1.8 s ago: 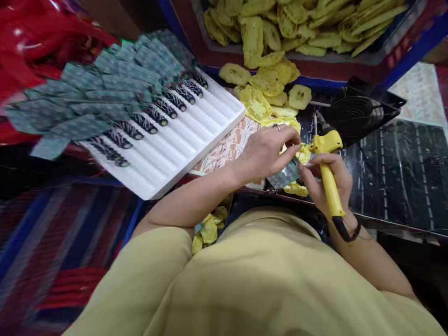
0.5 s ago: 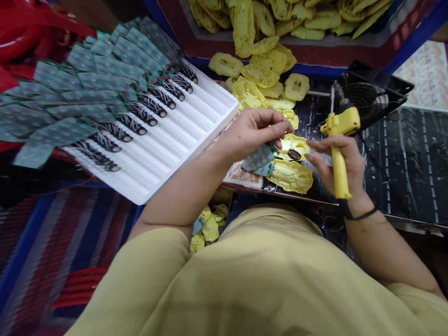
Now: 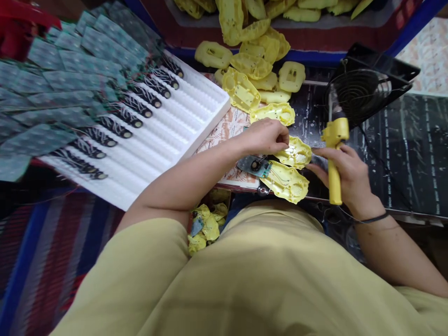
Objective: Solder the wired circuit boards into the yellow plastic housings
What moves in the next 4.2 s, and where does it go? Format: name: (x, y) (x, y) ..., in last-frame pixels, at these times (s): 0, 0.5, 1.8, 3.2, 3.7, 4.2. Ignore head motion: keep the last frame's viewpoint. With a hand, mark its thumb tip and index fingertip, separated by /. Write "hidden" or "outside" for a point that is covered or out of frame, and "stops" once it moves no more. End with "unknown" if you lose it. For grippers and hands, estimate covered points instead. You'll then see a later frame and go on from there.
yellow soldering gun: (335, 157) (365, 185) (360, 184) hidden (356, 189) (323, 159)
wired circuit board: (245, 157) hidden hidden hidden hidden (247, 145)
left hand: (280, 149)/(283, 149) (281, 150)/(283, 151) (280, 149)/(283, 150) (282, 151)/(281, 153) (281, 151)/(283, 152) (280, 166)/(286, 152)
right hand: (303, 166)/(310, 156) (349, 184)/(372, 162) (338, 187)/(349, 182) unknown

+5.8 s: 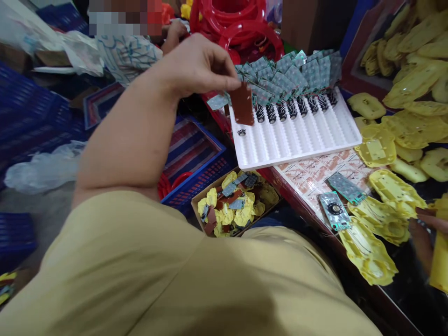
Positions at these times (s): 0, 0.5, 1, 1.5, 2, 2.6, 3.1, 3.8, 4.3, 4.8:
yellow plastic housing: (398, 193) (398, 193) (398, 193) (398, 193) (406, 196) (411, 201) stops
wired circuit board: (242, 103) (395, 216) (407, 248) (403, 245) (346, 173) hidden hidden hidden hidden hidden
left hand: (253, 90)/(234, 94) (386, 201)/(356, 195) (394, 230)/(391, 235) (392, 234)/(389, 233) (394, 185)/(397, 182) (378, 188)/(382, 191) (377, 188)/(380, 190) (378, 188)/(380, 189) (378, 190)/(381, 192) (378, 191)/(379, 194)

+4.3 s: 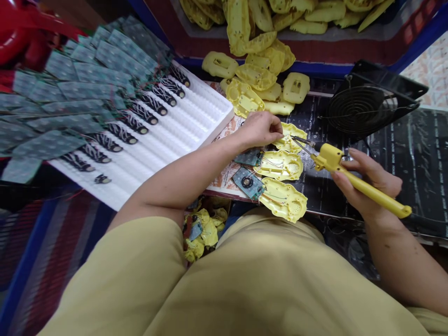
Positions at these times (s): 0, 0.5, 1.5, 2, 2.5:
yellow soldering gun: (346, 172) (332, 174) (356, 170) (362, 170) (351, 187)
left hand: (276, 138)/(279, 137) (277, 139)/(280, 139) (243, 163)/(262, 123) (248, 162)/(259, 124) (249, 158)/(263, 140)
right hand: (326, 173)/(342, 152) (314, 175)/(323, 176) (340, 168)/(356, 154) (346, 169)/(367, 157) (321, 198)/(324, 191)

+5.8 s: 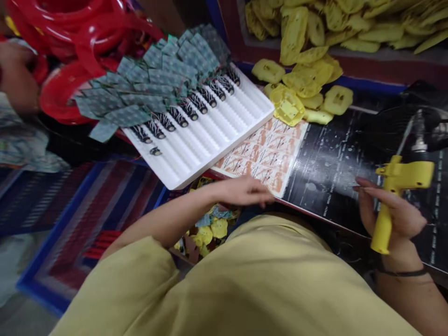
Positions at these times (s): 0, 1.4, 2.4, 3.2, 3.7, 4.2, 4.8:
yellow soldering gun: (392, 194) (397, 191) (368, 210) (404, 208) (344, 201) (376, 200) (345, 196)
yellow plastic housing: hidden (332, 160) (337, 196) (362, 204) (317, 195) (323, 198) (311, 189)
yellow plastic housing: hidden (307, 157) (318, 174) (318, 174) (312, 169) (308, 162) (308, 162)
yellow plastic housing: hidden (325, 149) (315, 137) (305, 145) (301, 137) stops
left hand: (266, 200)/(272, 205) (318, 147)/(336, 144) (298, 139)/(314, 127) (304, 162)/(312, 145) (302, 174)/(320, 162) (188, 101)/(189, 111) (254, 107)/(259, 116)
right hand: (357, 190)/(356, 184) (339, 191)/(364, 187) (343, 213)/(347, 208) (379, 209)/(373, 202) (327, 203)/(327, 196) (345, 202)/(357, 187) (319, 202)/(324, 192)

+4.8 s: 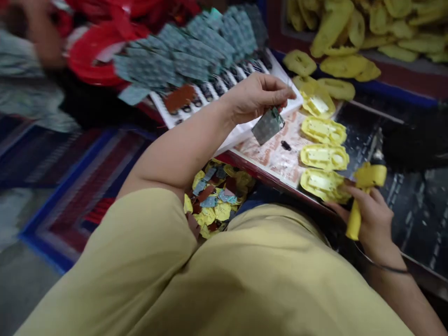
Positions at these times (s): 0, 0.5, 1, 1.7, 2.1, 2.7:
yellow soldering gun: (361, 194) (401, 221) (402, 259) (388, 249) (405, 249) (398, 239)
wired circuit board: (267, 126) hidden hidden hidden hidden (280, 160)
left hand: (290, 94)/(290, 104) (316, 175)/(316, 179) (315, 183)/(310, 186) (313, 183)/(310, 186) (313, 182)/(310, 186) (316, 181)/(313, 184)
right hand: (333, 197)/(341, 188) (363, 211)/(364, 208) (386, 250)/(396, 242) (376, 250)/(373, 250) (396, 257)/(389, 247) (379, 234)/(395, 228)

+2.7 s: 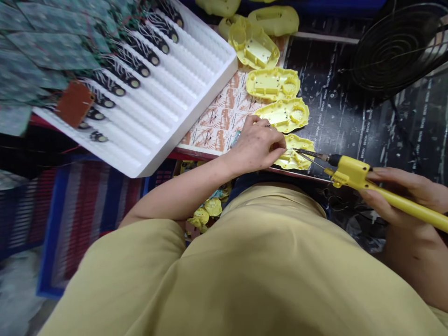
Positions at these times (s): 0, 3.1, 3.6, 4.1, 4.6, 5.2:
yellow soldering gun: (367, 185) (306, 133) (351, 138) (341, 131) (320, 117) (365, 160)
yellow plastic housing: (284, 115) (284, 115) (284, 115) (284, 115) (293, 121) (301, 124)
wired circuit board: (237, 140) hidden hidden (250, 148) stops
wired circuit board: hidden (234, 154) (285, 146) (277, 135) (257, 122) (243, 113)
left hand: (282, 149)/(281, 153) (212, 105)/(238, 119) (294, 119)/(306, 114) (323, 67)/(305, 101) (278, 118)/(286, 120) (283, 123)/(289, 127)
right hand: (351, 185)/(363, 175) (268, 164)/(285, 141) (305, 138)/(322, 135) (302, 133)/(314, 124) (288, 133)/(298, 121) (349, 162)/(363, 139)

